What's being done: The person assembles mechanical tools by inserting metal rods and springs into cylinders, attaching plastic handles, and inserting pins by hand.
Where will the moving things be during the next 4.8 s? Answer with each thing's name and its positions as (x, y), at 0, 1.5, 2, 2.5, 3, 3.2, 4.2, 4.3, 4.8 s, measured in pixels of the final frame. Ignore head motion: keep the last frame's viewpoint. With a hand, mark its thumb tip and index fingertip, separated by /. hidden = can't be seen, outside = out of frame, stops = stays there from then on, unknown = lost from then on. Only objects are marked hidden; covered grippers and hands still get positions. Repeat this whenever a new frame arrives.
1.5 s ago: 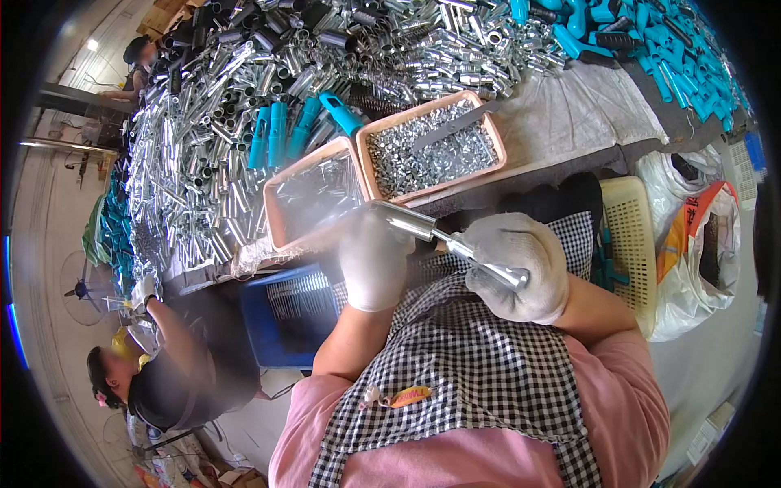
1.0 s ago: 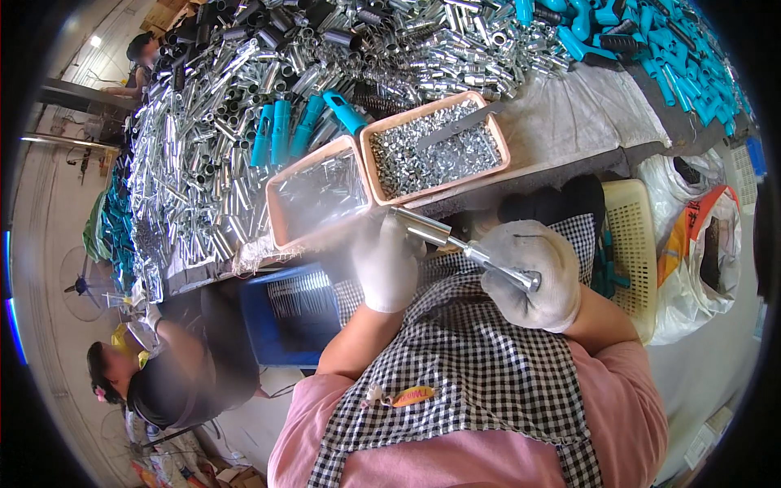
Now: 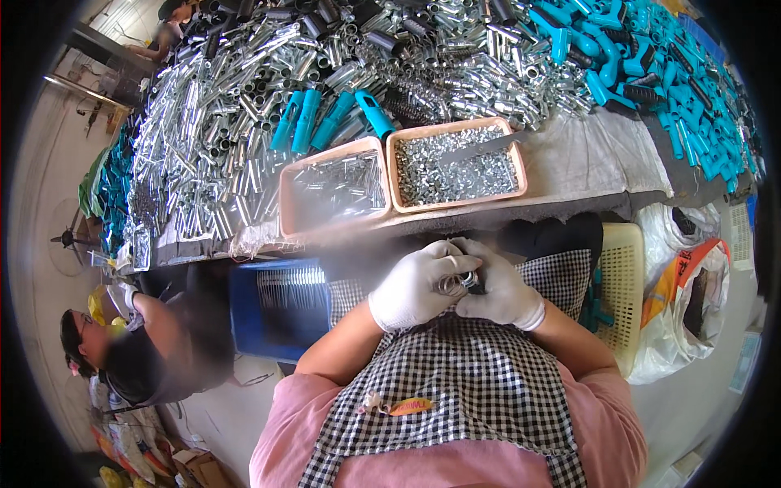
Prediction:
steel cylinder tube: (461, 282) (445, 290) (431, 292) (432, 277) (423, 277) (417, 280) (439, 275) stops
thin metal rod with spring: hidden hidden hidden hidden hidden hidden (376, 259) (382, 260) (401, 267)
left hand: (456, 295)/(473, 260) (448, 303)/(440, 286) (424, 305)/(411, 285) (332, 280)/(326, 280) (326, 280)/(330, 279) (301, 276)/(304, 276) (362, 252)/(361, 245) (369, 251)/(374, 247) (381, 253)/(393, 255)
right hand: (451, 306)/(447, 254) (466, 289)/(430, 262) (424, 313)/(414, 280) (447, 290)/(439, 276) (426, 293)/(430, 268) (423, 297)/(427, 277) (445, 288)/(448, 281) (445, 287)/(449, 281) (452, 288)/(451, 277)

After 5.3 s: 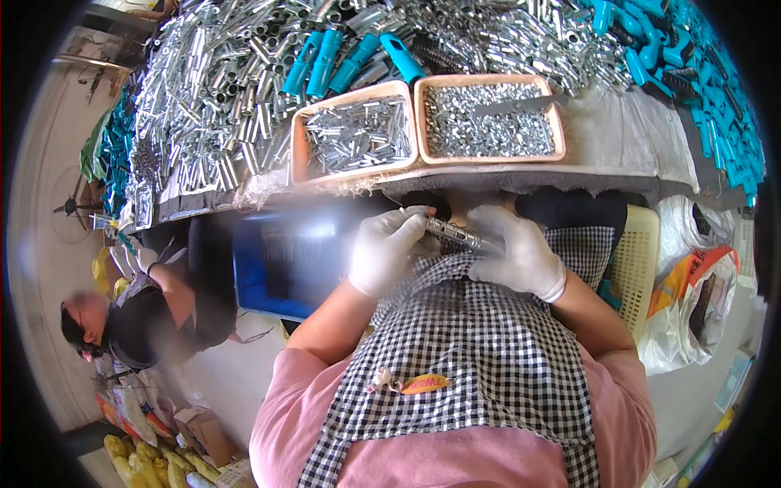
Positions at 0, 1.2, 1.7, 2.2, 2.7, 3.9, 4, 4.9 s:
steel cylinder tube: (466, 238) (521, 208) (511, 262) hidden hidden hidden hidden hidden
teal plastic sleeve: (402, 59) (404, 87) (457, 260) (465, 245) (480, 224) (468, 229) (471, 228) (479, 259)
left hand: (418, 215)/(431, 212) (378, 61)/(372, 41) (429, 257)/(440, 242) (429, 210)/(422, 215) (376, 136)/(380, 135) (422, 195)/(427, 199) (426, 198)/(431, 204) (465, 272)/(453, 247)
right hand: (474, 260)/(474, 227) (523, 226)/(524, 212) (491, 280)/(495, 254) (466, 272)/(471, 254) (494, 244)/(493, 249) (464, 250)/(464, 207) (470, 248)/(469, 208) (478, 278)/(486, 245)

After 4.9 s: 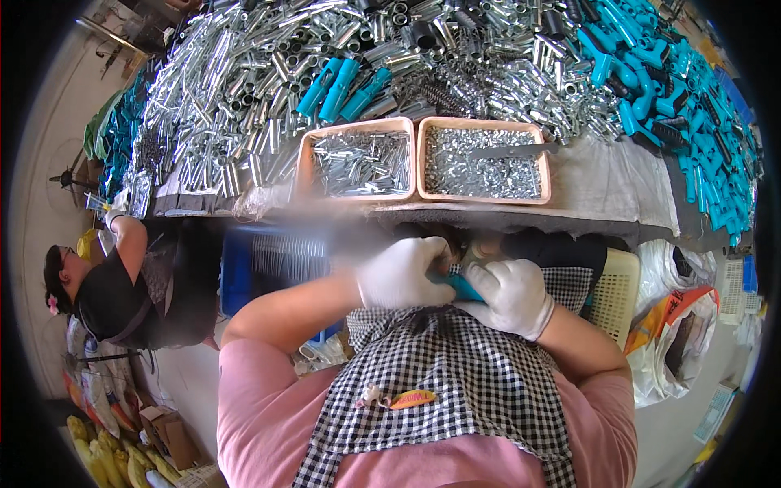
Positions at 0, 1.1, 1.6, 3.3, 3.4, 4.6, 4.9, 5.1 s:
teal plastic sleeve: (461, 287) (477, 265) (482, 252) (529, 218) (528, 217) (496, 257) (490, 270) (484, 265)
left hand: (448, 297)/(438, 274) (467, 227)/(478, 181) (455, 166)/(444, 164) (468, 163)/(463, 162) (467, 161)/(463, 161) (477, 261)/(489, 230) (459, 279)/(465, 254) (461, 276)/(460, 251)
right hand: (459, 304)/(469, 274) (495, 301)/(500, 264) (499, 287)/(509, 253) (549, 243)/(531, 219) (550, 240)/(530, 217) (506, 282)/(486, 246) (499, 305)/(485, 255) (492, 293)/(492, 242)

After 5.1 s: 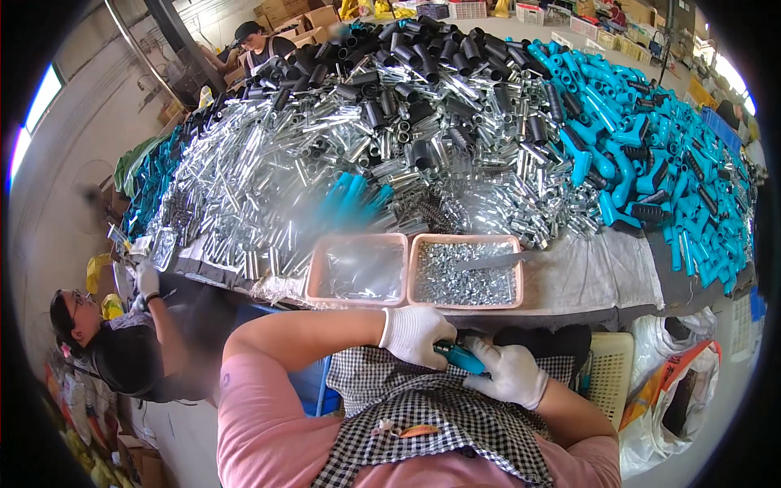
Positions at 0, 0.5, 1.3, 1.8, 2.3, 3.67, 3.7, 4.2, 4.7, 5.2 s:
steel cylinder tube: hidden (510, 361) (468, 373) (441, 381) (429, 388) hidden hidden hidden hidden hidden
teal plastic sleeve: (463, 357) (498, 304) (452, 323) (431, 350) (428, 367) (396, 340) (392, 339) (425, 338) (437, 349) (434, 352)
black plastic grip sleeve: hidden hidden (434, 270) (424, 315) (432, 327) (400, 331) (395, 329) (432, 334) (445, 345) (444, 348)
left hand: (441, 366)/(442, 345) (452, 145)/(414, 133) (422, 286)/(437, 260) (420, 288)/(437, 281) (443, 305)/(454, 305) (416, 359)/(410, 349) (411, 357)/(405, 348) (433, 354)/(422, 331) (440, 373)/(435, 347) (442, 369)/(435, 344)
right hand: (469, 381)/(469, 338) (508, 332)/(488, 318) (474, 335)/(445, 318) (446, 342)/(425, 354) (438, 356)/(419, 354) (452, 206)/(454, 202) (457, 202)/(458, 196) (460, 334)/(454, 322) (484, 347)/(472, 299) (614, 232)/(614, 206)

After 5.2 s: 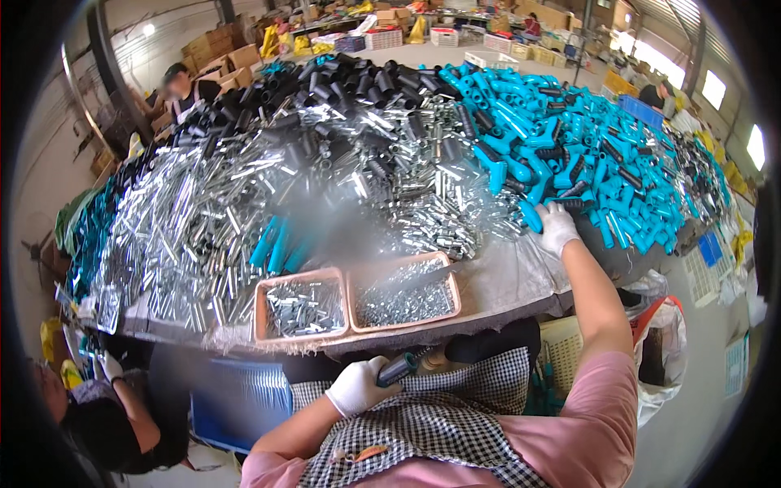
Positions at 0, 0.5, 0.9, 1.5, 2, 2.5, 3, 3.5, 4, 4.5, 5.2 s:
steel cylinder tube: hidden hidden hidden (310, 365) hidden hidden hidden hidden hidden hidden (309, 283)
teal plastic sleeve: (389, 375) (378, 376) hidden hidden hidden hidden hidden hidden hidden hidden (316, 326)
black plastic grip sleeve: (398, 368) (387, 370) (400, 381) (386, 363) (393, 351) (367, 361) (381, 368) (359, 359) (400, 398) (388, 402) (325, 362)
teal pistol-grip handle: (535, 216) (524, 262) (442, 376) (427, 380) (412, 354) (406, 342) (412, 340) (411, 337) (450, 389) (436, 397) (353, 402)
left hand: (401, 389)/(388, 367) (384, 392)/(372, 374) (384, 397)/(380, 378) (362, 367)/(360, 353) (385, 370)/(375, 359) (380, 373)/(369, 366) (390, 388)/(384, 375) (367, 364)/(360, 351) (389, 402)/(390, 388) (375, 424)/(386, 408) (293, 307)/(327, 318)
right hand: (542, 232)/(538, 209) (527, 262)/(510, 242) (450, 383)/(436, 365) (423, 349)/(406, 354) (446, 379)/(430, 334) (454, 332)/(441, 314) (427, 375)/(418, 327) (444, 353)/(428, 310) (448, 350)/(420, 325) (447, 420)/(414, 390) (398, 362)/(387, 325)

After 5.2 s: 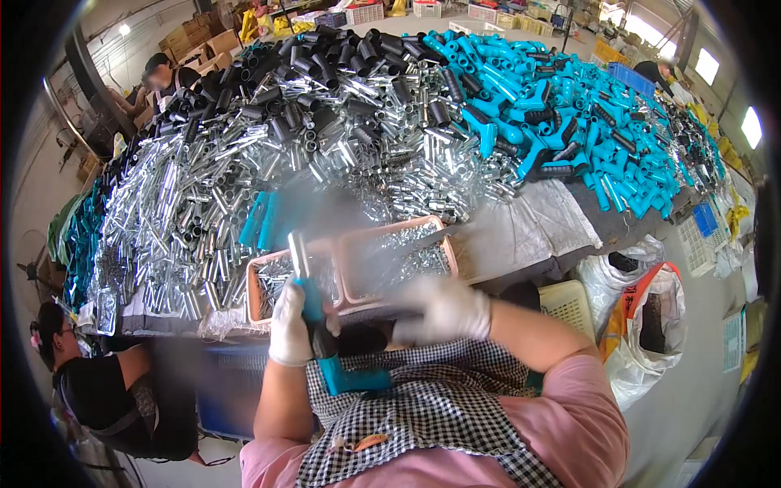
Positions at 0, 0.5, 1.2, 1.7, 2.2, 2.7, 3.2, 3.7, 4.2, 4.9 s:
steel cylinder tube: (299, 256) (375, 334) hidden hidden hidden (320, 328) (320, 324) (330, 319) hidden hidden
teal plastic sleeve: (310, 300) (360, 370) hidden hidden hidden (331, 348) (332, 344) (330, 349) (324, 350) hidden
black plastic grip sleeve: (322, 338) (350, 391) hidden hidden hidden hidden hidden (329, 367) (322, 368) hidden
teal pistol-grip handle: (351, 379) hidden hidden (335, 389) (338, 367) (345, 361) (345, 358) (334, 382) (328, 386) hidden
short steel nozzle piece: hidden hidden hidden hidden hidden hidden hidden hidden (417, 343) (482, 251)
left hand: (284, 283)/(320, 291) (370, 343)/(386, 344) (400, 332)/(402, 337) (331, 313)/(346, 305) (336, 304)/(342, 317) (312, 316)/(335, 329) (307, 312)/(332, 329) (323, 309)/(345, 317) (324, 309)/(340, 311) (401, 339)/(410, 334)
right hand: (397, 332)/(384, 294) (479, 180)/(482, 179) (426, 321)/(424, 318) (455, 334)/(454, 332) (403, 330)/(408, 331) (387, 336)/(392, 334) (384, 335)/(388, 333) (397, 332)/(399, 329) (443, 349)/(422, 344) (479, 264)/(480, 245)

